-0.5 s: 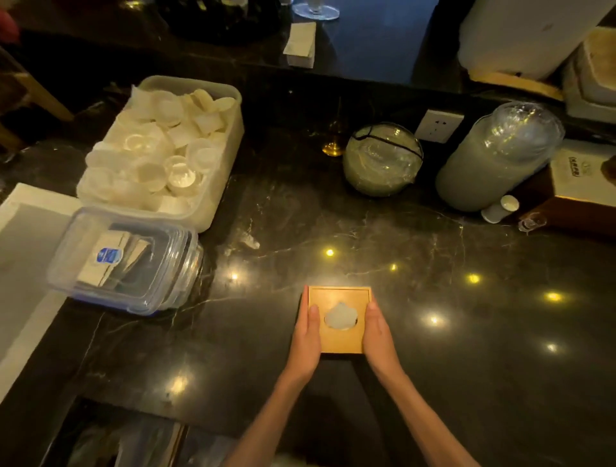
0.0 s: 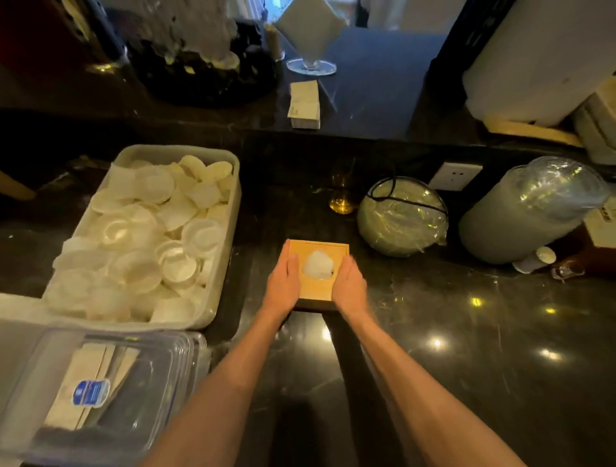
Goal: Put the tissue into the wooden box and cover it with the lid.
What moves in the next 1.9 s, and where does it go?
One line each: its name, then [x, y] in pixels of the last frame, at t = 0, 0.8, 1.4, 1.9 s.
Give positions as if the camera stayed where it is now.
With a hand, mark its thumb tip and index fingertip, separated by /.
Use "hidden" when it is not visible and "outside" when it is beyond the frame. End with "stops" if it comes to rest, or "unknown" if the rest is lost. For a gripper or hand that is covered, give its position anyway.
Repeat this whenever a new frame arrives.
wooden tissue box with lid: [317, 274] [312, 230] stops
white tissue: [319, 265] [313, 222] stops
left hand: [292, 253]/[290, 239] [288, 208]/[284, 196] [307, 220]/[307, 219] [307, 217]/[307, 216]
right hand: [344, 263]/[343, 260] [339, 213]/[332, 212] [318, 223]/[318, 228] [320, 217]/[319, 219]

